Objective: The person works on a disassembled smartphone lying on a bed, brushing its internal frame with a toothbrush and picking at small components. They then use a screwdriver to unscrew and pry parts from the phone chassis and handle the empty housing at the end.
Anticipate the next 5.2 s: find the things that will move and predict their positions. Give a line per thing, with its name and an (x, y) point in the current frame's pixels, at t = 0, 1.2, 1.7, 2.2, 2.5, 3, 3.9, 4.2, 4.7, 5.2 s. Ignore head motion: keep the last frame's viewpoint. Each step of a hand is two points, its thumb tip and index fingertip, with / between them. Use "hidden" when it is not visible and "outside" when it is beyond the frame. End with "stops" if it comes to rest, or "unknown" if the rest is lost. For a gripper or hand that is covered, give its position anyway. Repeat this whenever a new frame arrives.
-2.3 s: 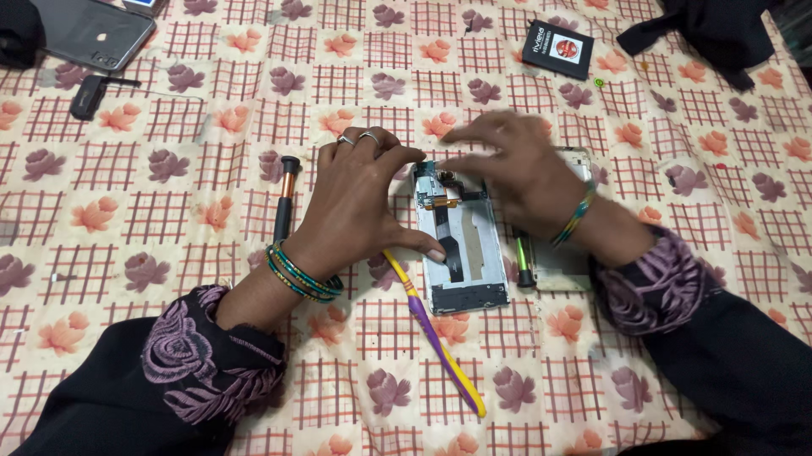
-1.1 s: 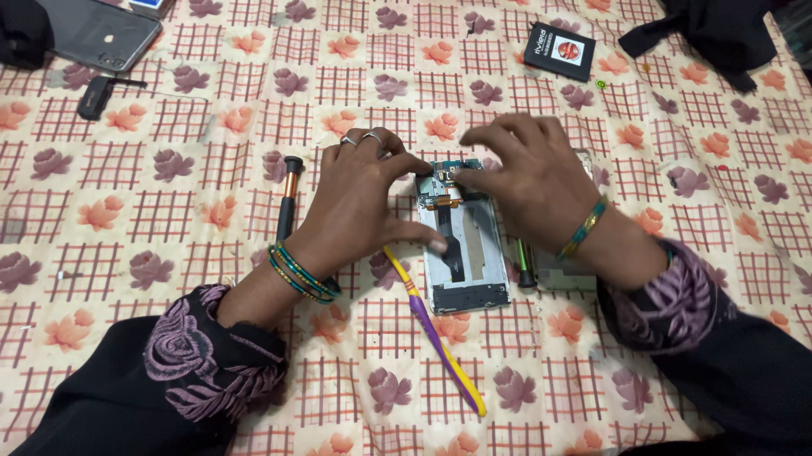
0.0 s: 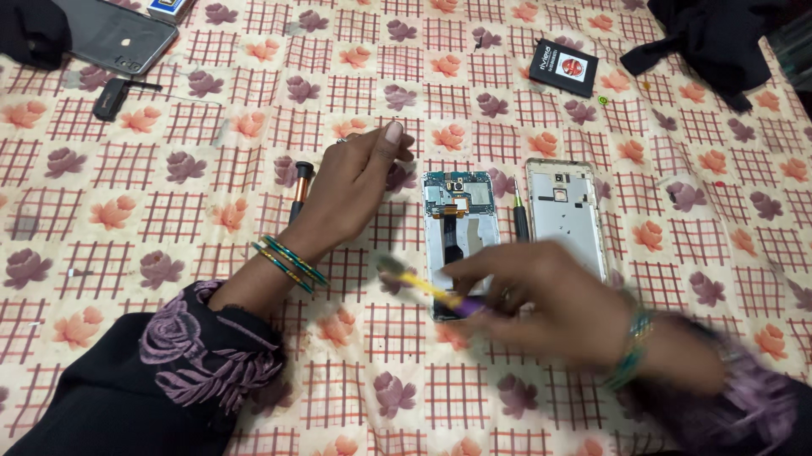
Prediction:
yellow and purple toothbrush: (472, 308) (530, 170) (564, 185) (554, 178) (546, 169) (558, 170) (510, 179) (504, 177) (505, 168) (532, 163)
left hand: (397, 124)/(409, 153) (446, 219)/(440, 211) (451, 283)/(452, 268) (449, 296)/(447, 266) (448, 290)/(458, 250) (449, 285)/(451, 253) (451, 286)/(449, 256) stops
right hand: (471, 322)/(447, 278) (522, 175)/(513, 158) (574, 192)/(554, 180) (559, 180)/(545, 174) (548, 168)/(540, 168) (558, 179)/(545, 174) (514, 188)/(502, 177) (505, 187)/(486, 174) (506, 175)/(494, 161) (534, 170)/(524, 163)

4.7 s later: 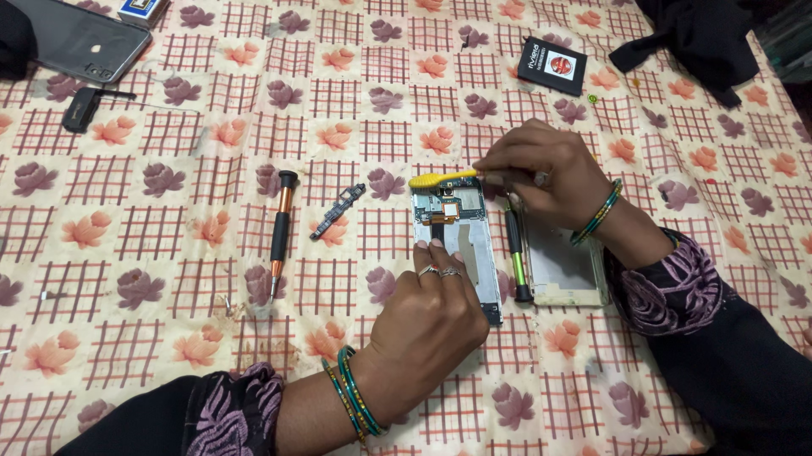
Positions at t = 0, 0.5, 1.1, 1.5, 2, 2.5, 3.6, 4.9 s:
yellow and purple toothbrush: (495, 171) (522, 165) (525, 132) (485, 154) (494, 155) (510, 156) (514, 159) (518, 212)
right hand: (496, 179)/(483, 165) (524, 173)/(514, 166) (544, 150)/(510, 138) (477, 171)/(442, 172) (488, 162)/(469, 133) (508, 167)/(486, 156) (518, 175)/(498, 159) (516, 187)/(514, 160)

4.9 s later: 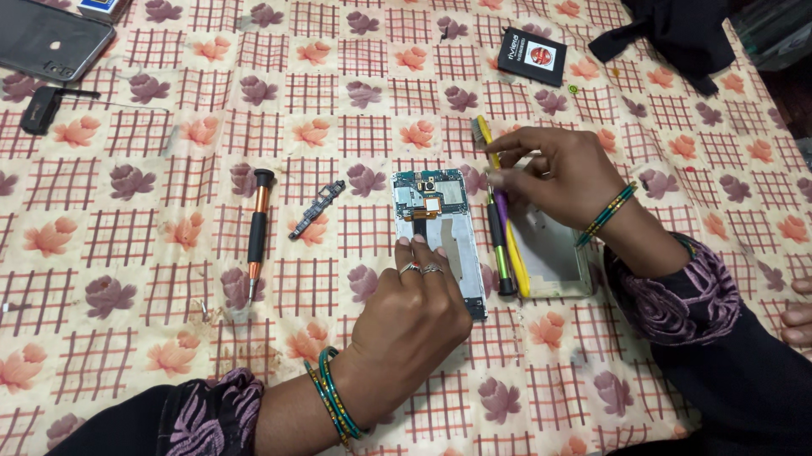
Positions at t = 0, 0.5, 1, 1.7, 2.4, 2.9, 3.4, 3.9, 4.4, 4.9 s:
yellow and purple toothbrush: (500, 205) (494, 210) (501, 217) (592, 188) stops
left hand: (426, 294)/(419, 264) (427, 292)/(422, 259) (425, 291)/(422, 255) (423, 288)/(424, 262) (425, 291)/(423, 255) stops
right hand: (498, 180)/(495, 152) (512, 209)/(498, 185) (494, 207)/(498, 189) (578, 189)/(584, 172) (540, 217)/(536, 202) (467, 172)/(460, 165) (462, 184)/(450, 166) (461, 187)/(449, 169) (452, 184)/(455, 168) (472, 198)/(455, 179)

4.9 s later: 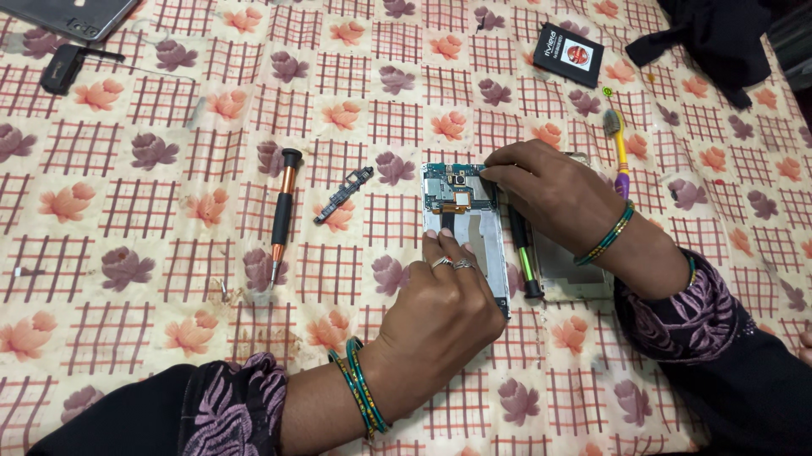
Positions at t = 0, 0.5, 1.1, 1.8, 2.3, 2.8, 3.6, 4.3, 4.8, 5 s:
yellow and purple toothbrush: (623, 189) (623, 189) (623, 189) (623, 189) (620, 193) (632, 118) (433, 229) (488, 185) (505, 177) (509, 176)
narrow black phone bracket strip: (345, 195) (345, 195) (345, 195) (350, 185) (347, 192) (367, 253) (370, 243) (378, 243) (415, 269) (413, 268)
left hand: (457, 291)/(456, 247) (454, 290)/(454, 248) (457, 290)/(452, 250) (338, 201)/(322, 169) (333, 211)/(324, 202) (330, 292)/(321, 245) (329, 286)/(299, 232) (354, 278)/(350, 246) (405, 291)/(434, 238) (423, 314)/(427, 212)
right hand: (504, 194)/(488, 174) (484, 181)/(489, 168) (485, 178)/(495, 166) (571, 210)/(572, 189) (627, 185)/(641, 182) (628, 140)/(610, 100) (474, 236)/(429, 228) (519, 194)/(494, 177) (523, 189)/(503, 167) (532, 187)/(512, 166)

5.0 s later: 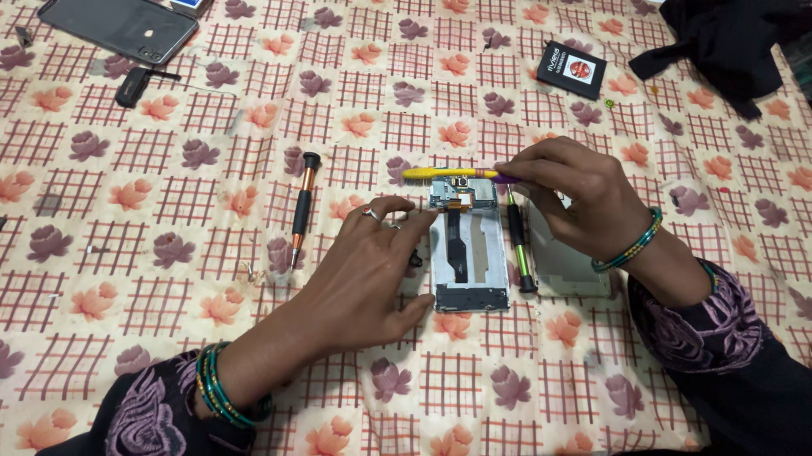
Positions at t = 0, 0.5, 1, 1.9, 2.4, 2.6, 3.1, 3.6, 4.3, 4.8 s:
yellow and purple toothbrush: (502, 176) (507, 173) (498, 192) (451, 238) (456, 238) (456, 241) (462, 230) (492, 194) (469, 218) (501, 174)
narrow black phone bracket strip: (415, 258) (399, 248) (376, 242) (400, 262) (395, 249) (398, 250) (396, 244) (387, 245) (387, 239) (389, 271)
left hand: (421, 299)/(427, 207) (422, 277)/(379, 203) (368, 279)/(348, 244) (363, 282)/(345, 220) (361, 278)/(344, 216) (362, 280)/(346, 221) (359, 277)/(344, 225) (360, 274)/(337, 217) (362, 274)/(333, 216) (357, 272)/(363, 234)
right hand: (525, 187)/(504, 167) (532, 183)/(509, 163) (525, 202)/(500, 185) (490, 242)/(455, 236) (497, 239)/(458, 239) (499, 241)/(460, 242) (493, 227)/(469, 225) (511, 196)/(488, 193) (488, 211)/(473, 218) (533, 184)/(512, 174)

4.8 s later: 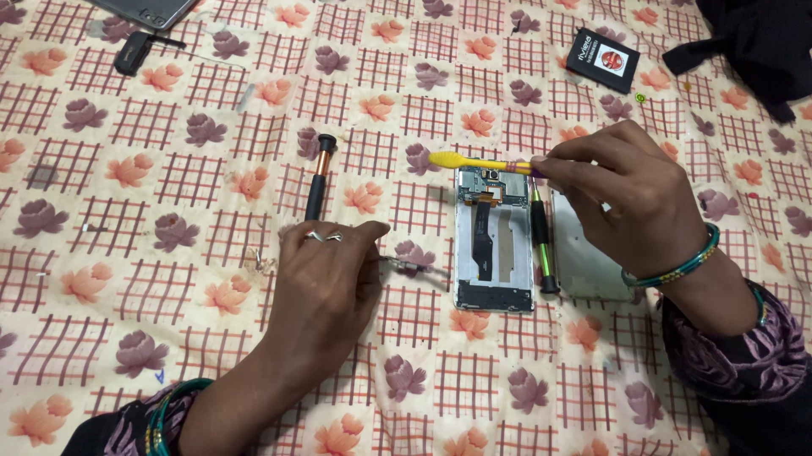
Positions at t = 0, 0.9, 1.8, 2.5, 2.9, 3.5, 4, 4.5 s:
yellow and purple toothbrush: (533, 168) (489, 245) (523, 292) (527, 353) stops
narrow black phone bracket strip: (409, 266) (417, 278) (418, 265) (539, 187) (566, 148) (561, 142) (532, 164) (530, 138)
left hand: (374, 265)/(384, 226) (370, 272)/(362, 209) (372, 268)/(373, 213) (496, 208)/(482, 156) (537, 177)/(534, 155) (518, 178)/(518, 157) (523, 163)/(520, 129) (495, 150)/(494, 138)
right hand: (564, 181)/(544, 168) (524, 253)/(492, 243) (543, 300)/(513, 289) (563, 219)/(543, 182) (569, 171)/(563, 137) (573, 143)/(579, 116) (548, 178)/(547, 137) (570, 142)/(563, 126)

